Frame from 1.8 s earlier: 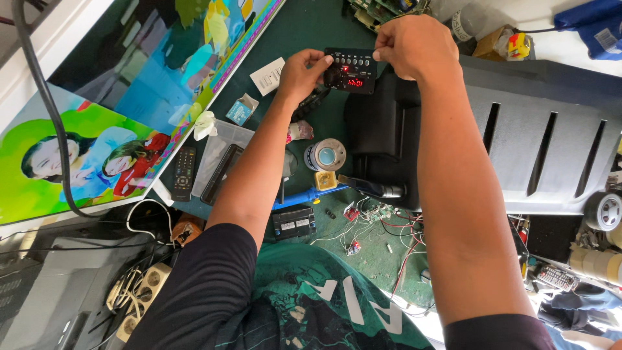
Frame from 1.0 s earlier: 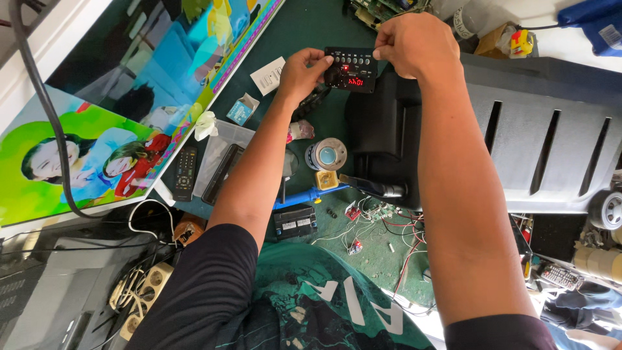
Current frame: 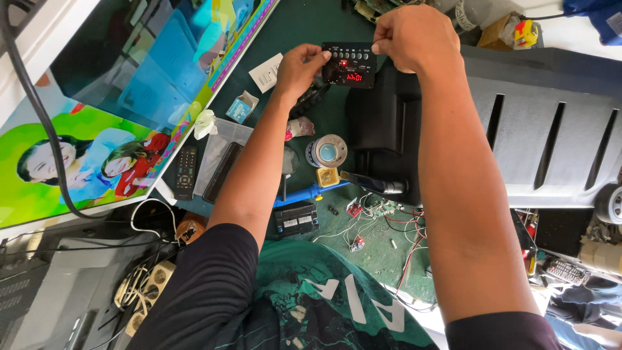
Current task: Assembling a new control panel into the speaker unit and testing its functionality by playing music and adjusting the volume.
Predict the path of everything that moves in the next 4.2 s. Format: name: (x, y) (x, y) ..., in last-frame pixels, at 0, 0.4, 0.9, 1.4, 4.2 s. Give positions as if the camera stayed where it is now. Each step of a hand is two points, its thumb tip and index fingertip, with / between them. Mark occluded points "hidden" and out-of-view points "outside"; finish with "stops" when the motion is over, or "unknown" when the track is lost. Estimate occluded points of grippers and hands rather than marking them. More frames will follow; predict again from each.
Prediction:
left hand: (327, 54)/(326, 56) (327, 54)/(325, 56) (325, 51)/(327, 57) (325, 55)/(328, 51) (304, 166)/(303, 151)
right hand: (378, 46)/(382, 48) (377, 46)/(381, 48) (377, 45)/(381, 47) (376, 45)/(380, 45) (467, 239)/(466, 229)

